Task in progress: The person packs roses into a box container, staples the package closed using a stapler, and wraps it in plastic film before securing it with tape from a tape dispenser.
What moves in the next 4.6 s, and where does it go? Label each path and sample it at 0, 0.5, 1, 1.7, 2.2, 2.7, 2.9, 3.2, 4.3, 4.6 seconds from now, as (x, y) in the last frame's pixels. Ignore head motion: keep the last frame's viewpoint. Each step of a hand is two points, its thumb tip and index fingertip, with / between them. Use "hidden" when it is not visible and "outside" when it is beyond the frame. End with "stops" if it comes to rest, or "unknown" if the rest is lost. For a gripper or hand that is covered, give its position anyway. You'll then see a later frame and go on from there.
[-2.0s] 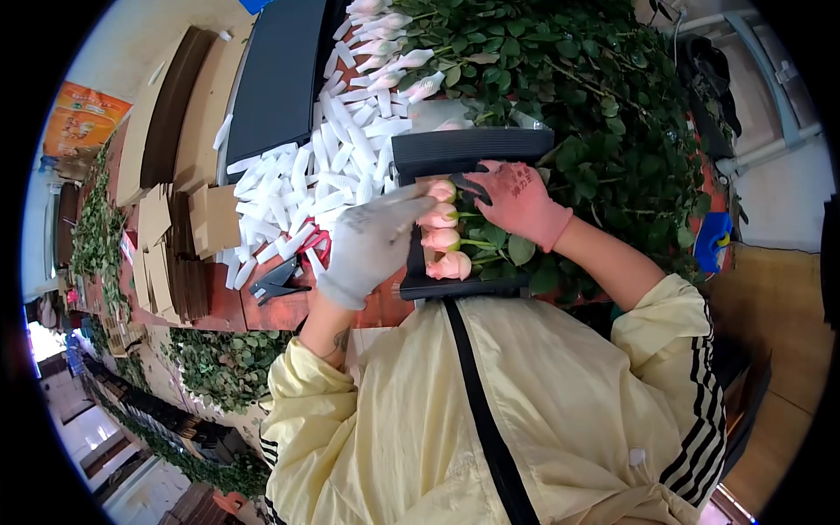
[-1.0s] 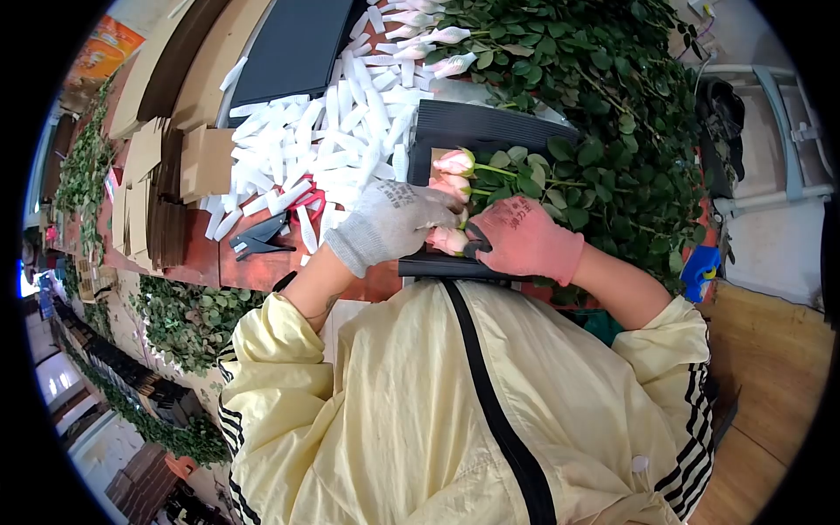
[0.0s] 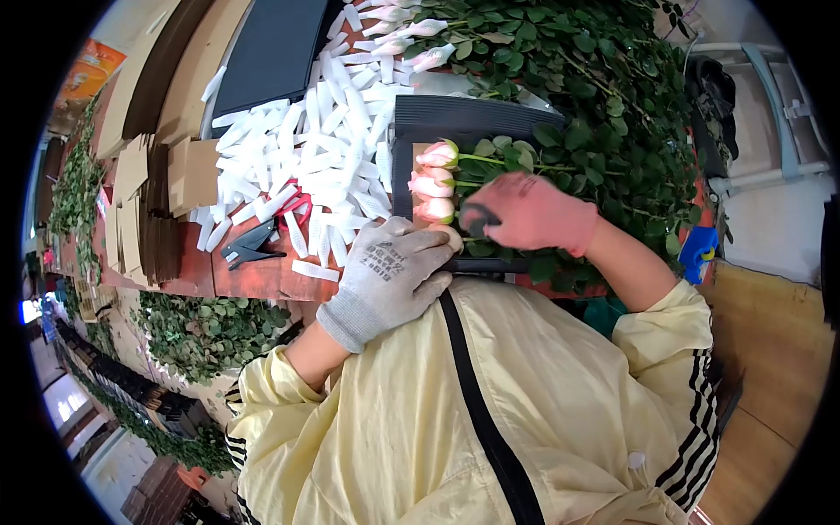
left hand: (444, 281)/(451, 252) (441, 276)/(452, 248) (454, 242)/(451, 225) (443, 242)/(447, 220) (445, 240)/(447, 193) (448, 238)/(455, 185) (449, 241)/(456, 175) (450, 241)/(450, 175) (458, 245)/(458, 168) (506, 163)/(489, 8)
right hand: (487, 230)/(479, 218) (472, 227)/(463, 193) (477, 231)/(464, 202) (478, 207)/(466, 175) (484, 175)/(482, 143) (476, 185)/(470, 162) (482, 167)/(476, 137) outside unknown

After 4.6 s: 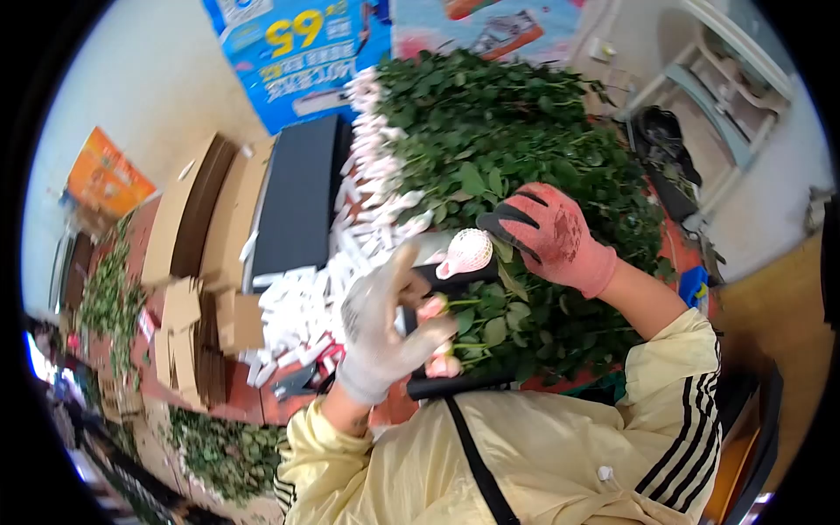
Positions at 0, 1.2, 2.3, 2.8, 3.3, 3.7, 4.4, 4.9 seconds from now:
pink rose: (467, 252) (513, 298) (423, 302) (502, 191) (658, 89) (427, 293) (474, 261) (588, 174)
left hand: (446, 317)/(418, 245) (501, 330)/(508, 253) (474, 357)/(445, 314) stops
right hand: (525, 250)/(500, 221) (520, 284)/(514, 260) (475, 290)/(464, 285) (570, 214)/(552, 187) (700, 148)/(690, 114) (475, 301)/(459, 285) (528, 272)/(520, 251) (644, 209)/(636, 173)

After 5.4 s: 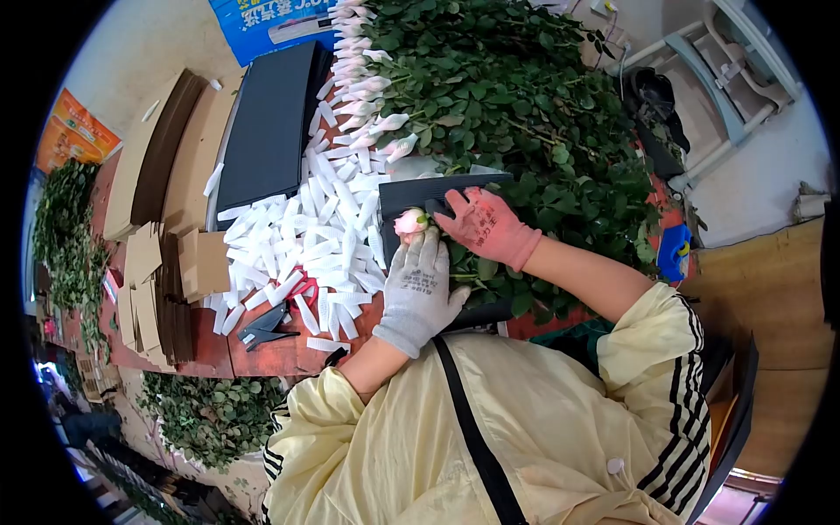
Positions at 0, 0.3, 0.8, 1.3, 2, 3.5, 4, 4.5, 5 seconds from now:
right hand: (455, 228)/(439, 217) (461, 226)/(449, 219) (469, 237)/(459, 222) (470, 278)/(460, 253) (460, 300)/(459, 281) (445, 245)/(443, 229) (451, 251)/(446, 226) (447, 250)/(451, 233) (487, 256)/(477, 228)

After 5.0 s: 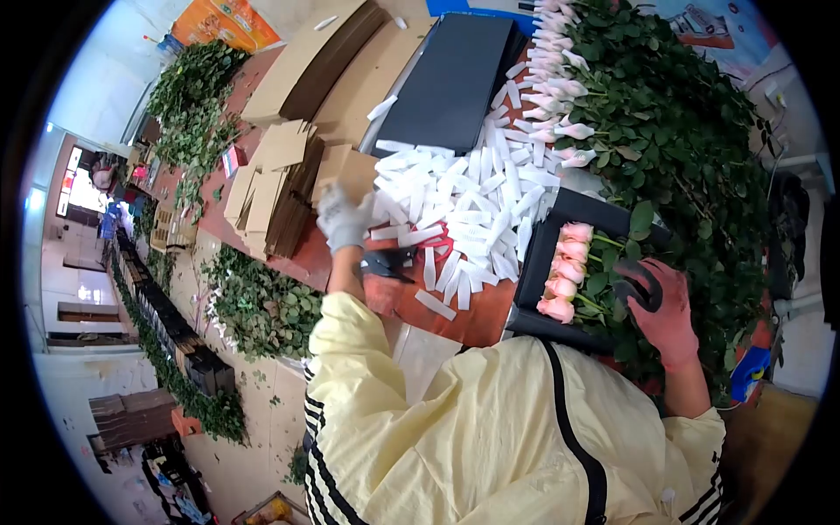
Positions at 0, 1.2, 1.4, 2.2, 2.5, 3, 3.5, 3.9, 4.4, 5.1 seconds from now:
black corrugated wrapper with clear film: (588, 273) (588, 273) (588, 273) (578, 288) (574, 296) (600, 293) (597, 290) (596, 286) (595, 281) (588, 278)
small brown cardboard piece: (345, 177) (580, 276) (577, 274) (570, 294) (571, 300) (596, 279) hidden hidden hidden hidden
left hand: (373, 198)/(349, 186) (573, 307)/(589, 270) (572, 310)/(588, 273) (572, 308)/(594, 264) (575, 308)/(588, 264) (574, 290)/(592, 259) (590, 263)/(586, 249) (589, 265)/(583, 251) (586, 253)/(586, 242) (578, 244)/(575, 229)
right hand: (628, 297)/(632, 268) (598, 278)/(605, 289) (634, 247)/(638, 221) (624, 300)/(627, 270) (599, 372)/(603, 349) (635, 367)/(627, 327) (690, 365)/(702, 334) (607, 279)/(616, 250) (611, 266)/(618, 251) (582, 268)/(594, 249)

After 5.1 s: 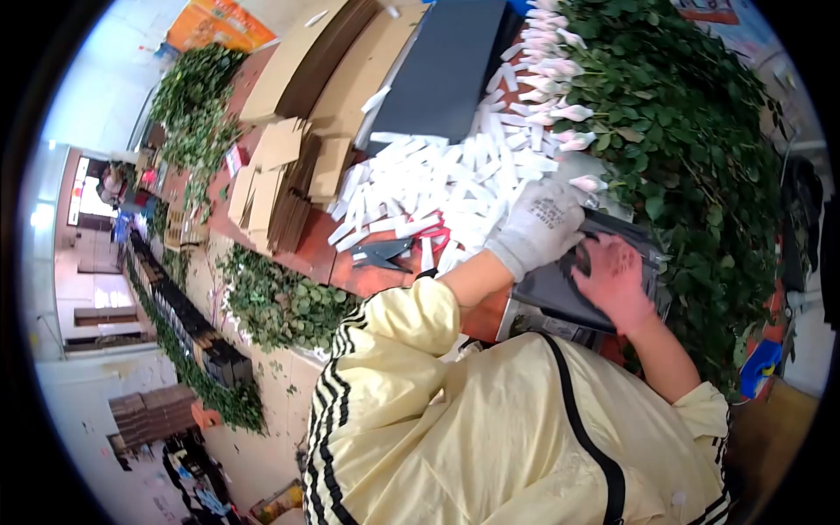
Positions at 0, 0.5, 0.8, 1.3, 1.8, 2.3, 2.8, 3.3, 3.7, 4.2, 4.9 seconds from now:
black corrugated wrapper with clear film: (584, 269) (579, 265) (586, 264) (587, 269) (586, 268) (592, 269) (588, 269) (645, 277) (618, 275) (598, 269) (599, 268)
black stapler: (382, 255) (378, 253) (361, 260) (447, 311) (507, 255) (525, 244) (517, 239) (587, 261) (711, 313) (649, 311) (675, 286)
left hand: (572, 233)/(568, 218) (402, 244)/(377, 241) (386, 274)/(342, 252) (446, 331)/(444, 292) (501, 278)/(499, 239) (517, 270)/(522, 238) (509, 273)/(507, 255) (609, 271)/(622, 240) (642, 282)/(643, 241) (625, 253)/(617, 244) (623, 250)/(615, 242)
right hand: (577, 258)/(590, 239) (572, 246)/(584, 239) (569, 251)/(582, 239) (573, 252)/(585, 223) (572, 246)/(586, 219) (577, 240)/(589, 218) (576, 239)/(589, 216) (578, 338)/(631, 262) (708, 370)/(712, 299) (678, 348)/(687, 304) (699, 317)/(699, 286)

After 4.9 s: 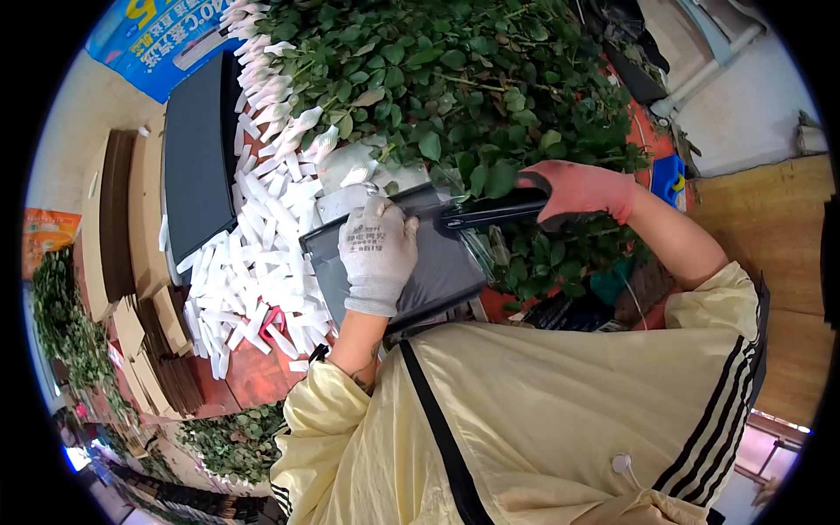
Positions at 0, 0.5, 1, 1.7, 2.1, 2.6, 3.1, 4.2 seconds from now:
black corrugated wrapper with clear film: (396, 259) (398, 259) (396, 262) (385, 272) (317, 320) (357, 280) (365, 276) (378, 269)
black stapler: (496, 210) (494, 212) (502, 209) (556, 168) (307, 277) (245, 270) (265, 251) (281, 369)
left hand: (411, 221)/(398, 221) (410, 219)/(396, 220) (414, 220)/(399, 220) (413, 225)/(398, 207) (299, 280)/(238, 242) (257, 279)/(227, 250) (280, 251)/(252, 232) (295, 386)/(263, 339)
right hand: (544, 221)/(525, 188) (537, 221)/(522, 188) (547, 229)/(530, 198) (588, 176)/(580, 134) (355, 315)/(320, 253) (360, 241)/(362, 225) (368, 238)/(365, 218) (367, 228)/(364, 212)

